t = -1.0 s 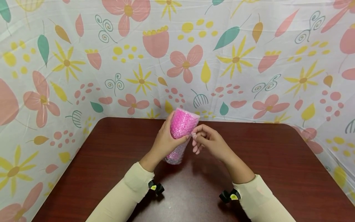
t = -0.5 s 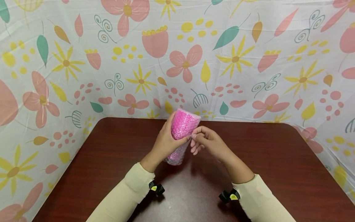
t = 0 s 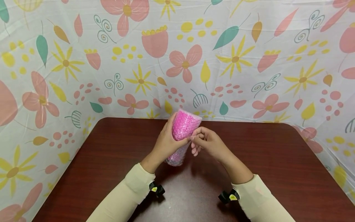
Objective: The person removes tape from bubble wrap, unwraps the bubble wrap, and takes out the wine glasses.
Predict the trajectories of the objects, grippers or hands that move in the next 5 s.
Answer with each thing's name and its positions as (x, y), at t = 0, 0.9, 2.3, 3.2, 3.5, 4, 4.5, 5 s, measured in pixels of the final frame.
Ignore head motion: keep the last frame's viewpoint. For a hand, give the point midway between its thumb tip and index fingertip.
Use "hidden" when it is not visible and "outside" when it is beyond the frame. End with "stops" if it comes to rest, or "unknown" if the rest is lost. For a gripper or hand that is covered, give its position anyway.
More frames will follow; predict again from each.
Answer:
small piece of white tape: (192, 138) (191, 136) (190, 138) (193, 136) (194, 134) (196, 135) (197, 133) (200, 128)
right hand: (197, 138) (196, 137) (196, 139) (195, 136) (197, 134) (198, 134) (199, 132) (204, 128)

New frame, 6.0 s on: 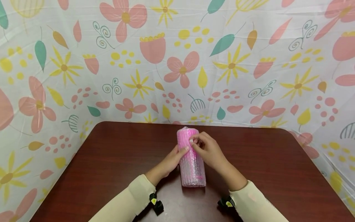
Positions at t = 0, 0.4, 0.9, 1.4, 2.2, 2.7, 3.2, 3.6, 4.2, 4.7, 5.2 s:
pink plastic wine glass: (190, 154) (188, 159) (182, 159) (179, 159) (175, 160) (178, 155) (179, 152) stops
clear bubble wrap sheet: (191, 158) (189, 162) (182, 163) (177, 164) (172, 164) (174, 160) (176, 157) stops
left hand: (194, 145) (190, 151) (176, 145) (168, 146) (168, 156) (173, 153) (175, 152) stops
right hand: (196, 143) (192, 147) (181, 148) (171, 153) (169, 153) (174, 147) (176, 142) (175, 144) stops

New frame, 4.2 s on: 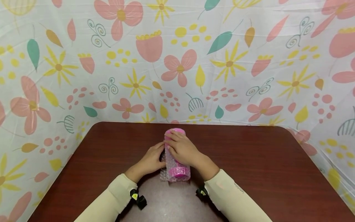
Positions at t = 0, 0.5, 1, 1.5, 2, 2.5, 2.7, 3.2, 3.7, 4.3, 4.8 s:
right hand: (172, 144) (172, 145) (172, 144) (174, 144) (173, 144) (174, 143) (174, 143) (176, 143) (176, 143) (178, 142) (180, 141)

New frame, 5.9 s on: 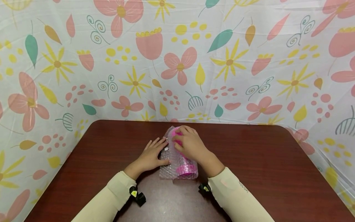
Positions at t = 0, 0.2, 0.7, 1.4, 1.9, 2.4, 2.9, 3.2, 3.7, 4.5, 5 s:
pink plastic wine glass: (184, 149) (184, 150) (184, 150) (185, 150) (186, 150) (186, 150) (187, 149) (187, 149) (189, 150) stops
right hand: (179, 143) (180, 143) (180, 143) (180, 143) (181, 143) (182, 143) (182, 144) (183, 143) (184, 143) (186, 142) (188, 142)

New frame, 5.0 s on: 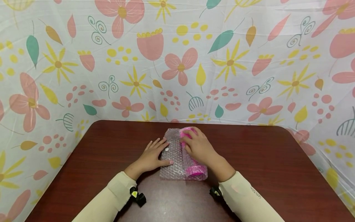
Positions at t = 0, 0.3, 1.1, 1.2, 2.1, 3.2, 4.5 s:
pink plastic wine glass: (192, 150) (193, 150) (195, 150) (195, 150) (197, 150) (200, 149) (204, 149)
right hand: (188, 143) (190, 142) (193, 142) (193, 142) (196, 142) (200, 143) (207, 142)

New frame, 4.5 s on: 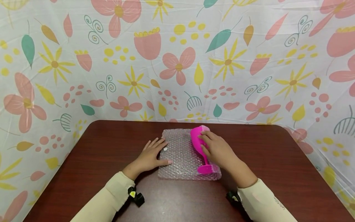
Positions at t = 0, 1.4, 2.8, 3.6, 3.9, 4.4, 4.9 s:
small piece of white tape: (165, 149) (165, 149) hidden (158, 149) (157, 149) (153, 149) (152, 149)

